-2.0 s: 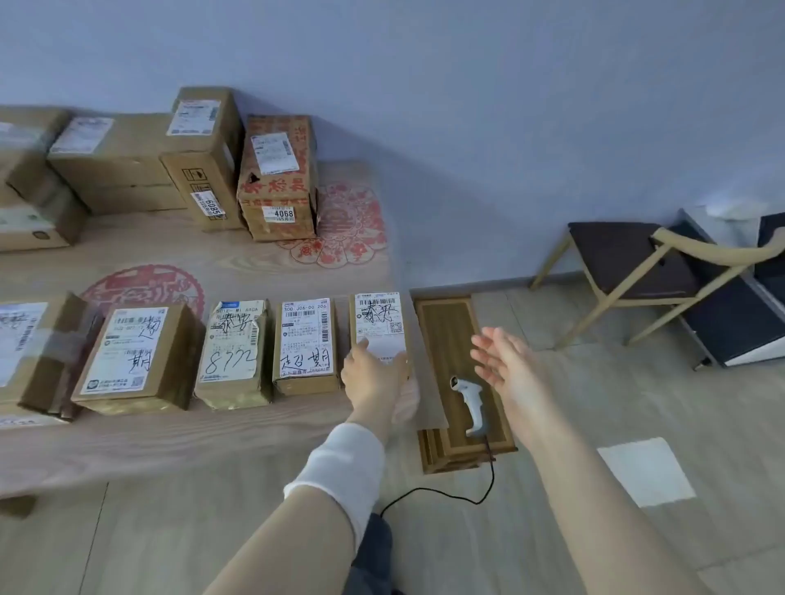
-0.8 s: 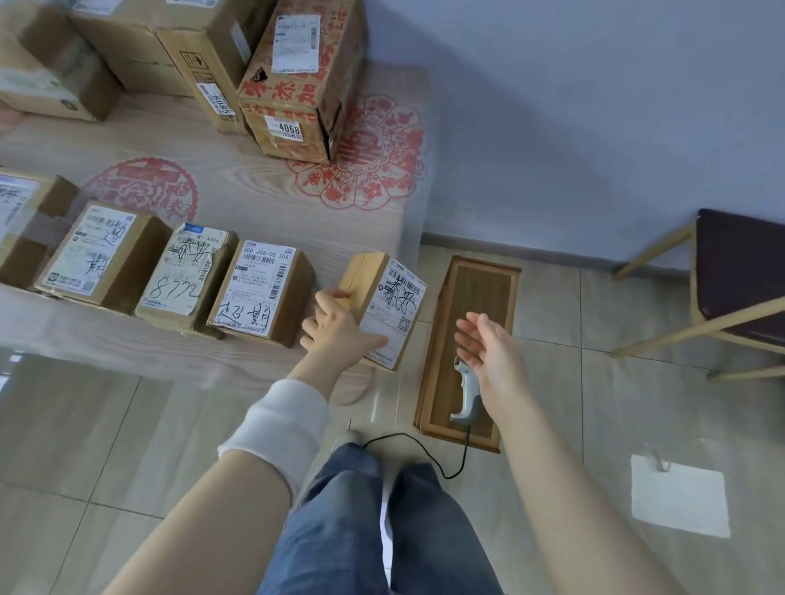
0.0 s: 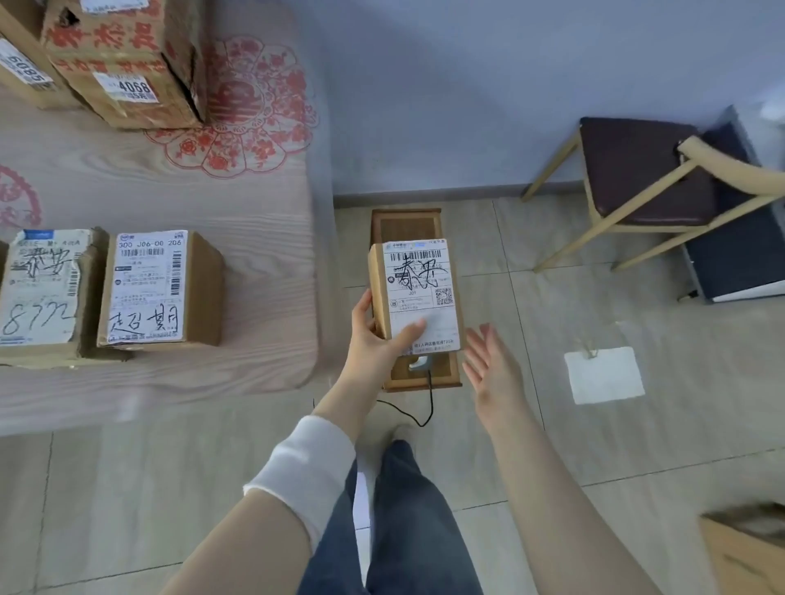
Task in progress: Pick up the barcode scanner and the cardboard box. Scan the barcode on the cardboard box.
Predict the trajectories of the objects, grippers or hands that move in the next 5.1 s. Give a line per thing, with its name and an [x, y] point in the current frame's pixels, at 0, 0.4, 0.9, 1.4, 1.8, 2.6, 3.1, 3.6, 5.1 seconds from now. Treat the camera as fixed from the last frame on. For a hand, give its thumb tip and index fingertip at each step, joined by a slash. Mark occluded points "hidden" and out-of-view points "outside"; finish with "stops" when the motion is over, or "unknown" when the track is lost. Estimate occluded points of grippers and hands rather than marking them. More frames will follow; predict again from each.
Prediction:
small cardboard box with scribbled white label: [416, 297] [400, 332] [377, 329] [382, 324] [429, 356] [229, 386] outside outside hidden
grey and white corded barcode scanner: [421, 363] [421, 363] [421, 334] [427, 337] [491, 371] [408, 450] [182, 488] outside hidden
left hand: [425, 326]/[375, 293] [408, 348]/[378, 338] [382, 343]/[359, 328] [385, 335]/[358, 321] [433, 372]/[393, 341] [212, 428]/[178, 346] outside outside unknown
right hand: [485, 323]/[473, 325] [478, 337]/[475, 340] [419, 340]/[434, 340] [421, 339]/[432, 340] [476, 375]/[497, 376] [395, 446]/[417, 433] [206, 465]/[262, 427] outside unknown

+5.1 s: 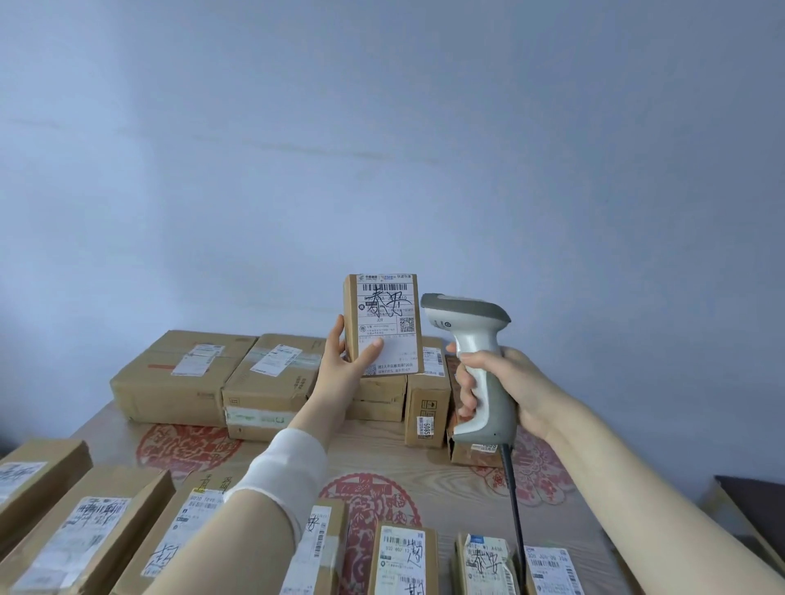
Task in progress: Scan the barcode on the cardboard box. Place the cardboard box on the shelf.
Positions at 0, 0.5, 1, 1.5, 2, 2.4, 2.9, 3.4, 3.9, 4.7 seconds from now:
small cardboard box with scribbled white label: [384, 324] [390, 313] [391, 310] [376, 310] [222, 340] outside outside outside outside outside
grey and white corded barcode scanner: [478, 362] [480, 321] [481, 319] [471, 322] [327, 359] outside outside outside outside outside
left hand: [383, 340]/[346, 312] [390, 332]/[351, 298] [392, 330]/[353, 295] [378, 329]/[337, 300] [226, 356]/[182, 342] outside outside outside outside outside
right hand: [455, 360]/[446, 360] [455, 318]/[464, 340] [455, 317]/[463, 323] [442, 304]/[450, 334] [307, 334]/[297, 348] outside outside outside outside outside

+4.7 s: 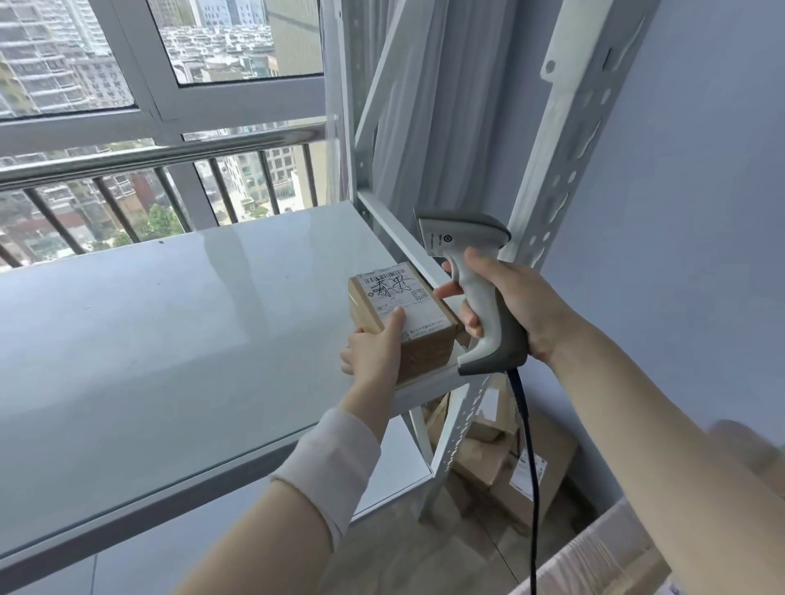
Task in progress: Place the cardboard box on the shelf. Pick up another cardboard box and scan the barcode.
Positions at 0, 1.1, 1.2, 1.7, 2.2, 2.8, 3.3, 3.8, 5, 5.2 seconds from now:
small cardboard box with scribbled white label: [404, 319] [379, 286] [375, 280] [367, 266] [364, 270] [364, 270] hidden hidden hidden hidden
grey and white corded barcode scanner: [478, 288] [463, 287] [461, 284] [455, 285] [451, 296] outside hidden hidden hidden hidden
left hand: [392, 306]/[369, 331] [393, 313]/[377, 272] [389, 307]/[374, 266] [379, 293]/[366, 255] [370, 296]/[320, 244] [465, 487]/[456, 464] unknown
right hand: [461, 251]/[440, 284] [445, 249]/[427, 289] [442, 249]/[425, 287] [439, 255]/[424, 286] [433, 260]/[418, 288] [572, 544]/[520, 587] unknown

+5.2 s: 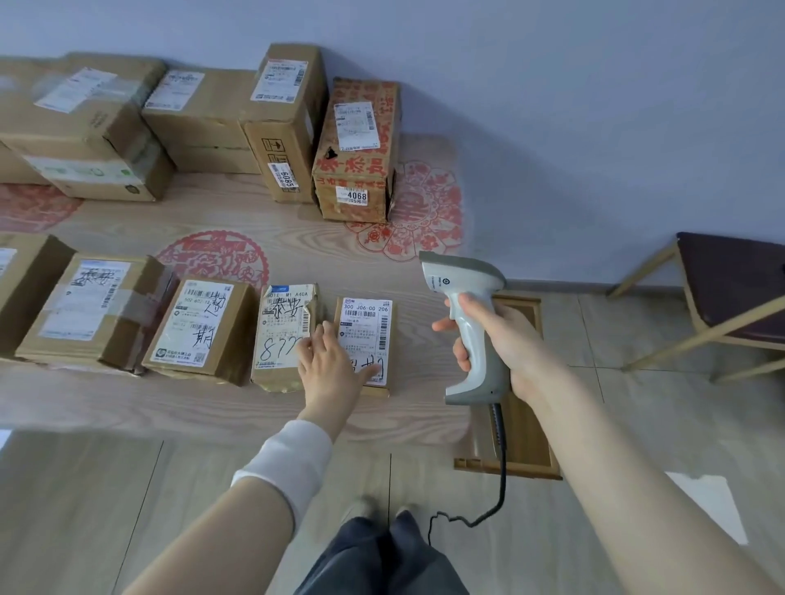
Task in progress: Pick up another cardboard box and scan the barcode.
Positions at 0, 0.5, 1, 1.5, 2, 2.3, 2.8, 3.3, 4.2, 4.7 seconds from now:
grey and white corded barcode scanner: [471, 323] [488, 322] [497, 323] [396, 217] outside outside outside outside outside outside
small cardboard box with two-barcode label: [364, 343] [419, 345] [426, 358] [324, 205] outside outside outside outside outside outside
left hand: [377, 360]/[321, 318] [425, 380]/[386, 334] [424, 369]/[378, 336] [296, 219]/[299, 215] [132, 6]/[161, 39] outside outside/[141, 2] outside/[128, 18] outside outside
right hand: [455, 295]/[441, 305] [472, 294]/[458, 305] [477, 298]/[471, 302] [368, 186]/[359, 208] outside outside outside outside outside outside

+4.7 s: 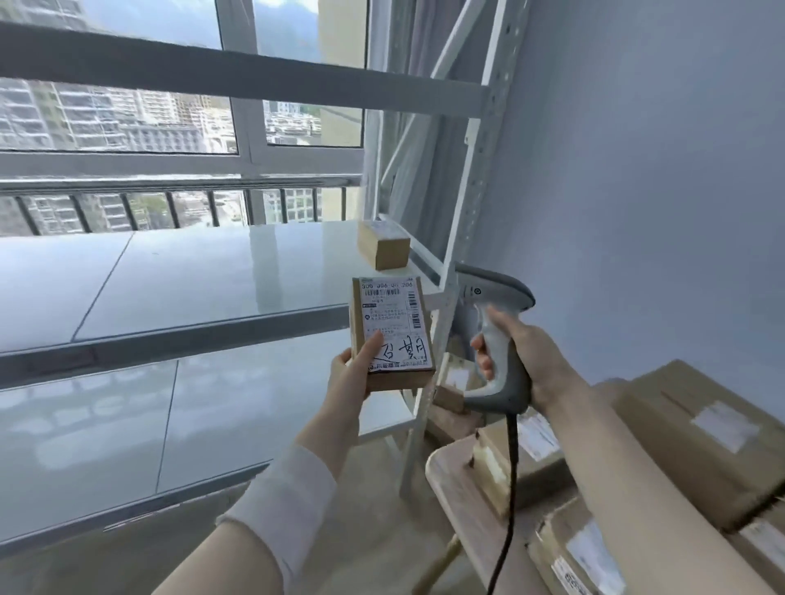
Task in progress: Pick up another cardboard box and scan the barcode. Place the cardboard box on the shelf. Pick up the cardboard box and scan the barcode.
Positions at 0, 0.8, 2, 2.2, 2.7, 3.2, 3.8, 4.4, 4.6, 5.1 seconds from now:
grey and white corded barcode scanner: [497, 334] [396, 245] [395, 245] [396, 246] [398, 247] [399, 245] [464, 292] outside hidden hidden
small cardboard box with two-barcode label: [391, 330] [343, 260] [350, 254] [346, 249] [342, 240] [340, 238] [340, 233] hidden hidden hidden
left hand: [383, 338]/[377, 349] [339, 248]/[324, 284] [357, 277]/[346, 249] [353, 270]/[341, 242] [348, 260]/[336, 234] [349, 259]/[335, 230] [435, 276]/[428, 260] outside outside unknown
right hand: [484, 308]/[476, 342] [387, 229]/[383, 248] [385, 232]/[383, 246] [387, 233]/[385, 246] [388, 234]/[387, 247] [389, 232]/[387, 246] [458, 272]/[449, 293] outside unknown

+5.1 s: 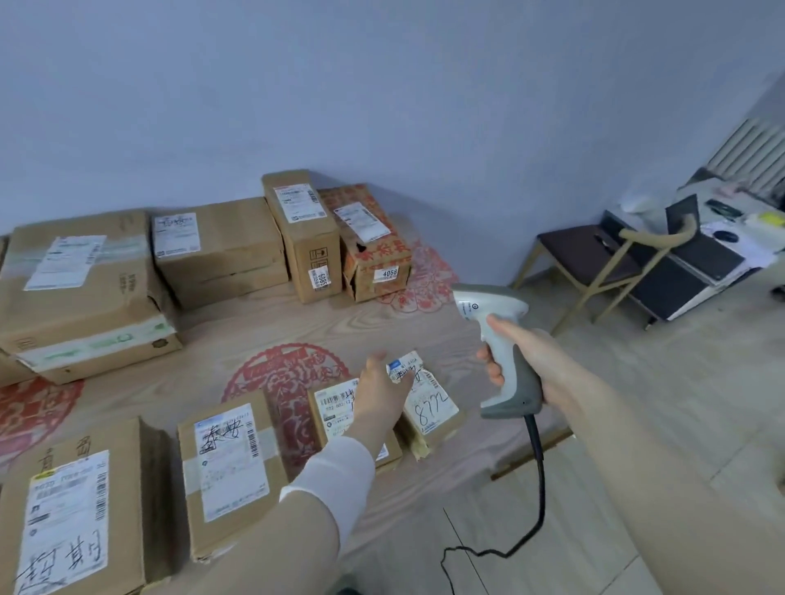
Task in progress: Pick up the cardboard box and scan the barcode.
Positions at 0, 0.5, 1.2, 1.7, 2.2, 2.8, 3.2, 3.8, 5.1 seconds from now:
grey and white corded barcode scanner: [500, 345] [505, 308] [519, 320] [533, 297] [588, 188] [601, 172] [599, 169] [600, 169] hidden
taped cardboard box marked 8772: [423, 401] [423, 401] [439, 380] [440, 324] [437, 212] [448, 180] [448, 175] [446, 185] hidden
left hand: [411, 368]/[382, 349] [431, 379]/[383, 370] [460, 391]/[410, 402] [464, 334]/[405, 340] [458, 225]/[386, 223] [486, 194]/[380, 188] [486, 187]/[382, 183] [486, 196]/[380, 193] unknown
right hand: [481, 320]/[478, 345] [486, 293]/[483, 311] [500, 308]/[499, 329] [515, 283]/[510, 301] [570, 166]/[553, 190] [578, 144]/[571, 175] stops

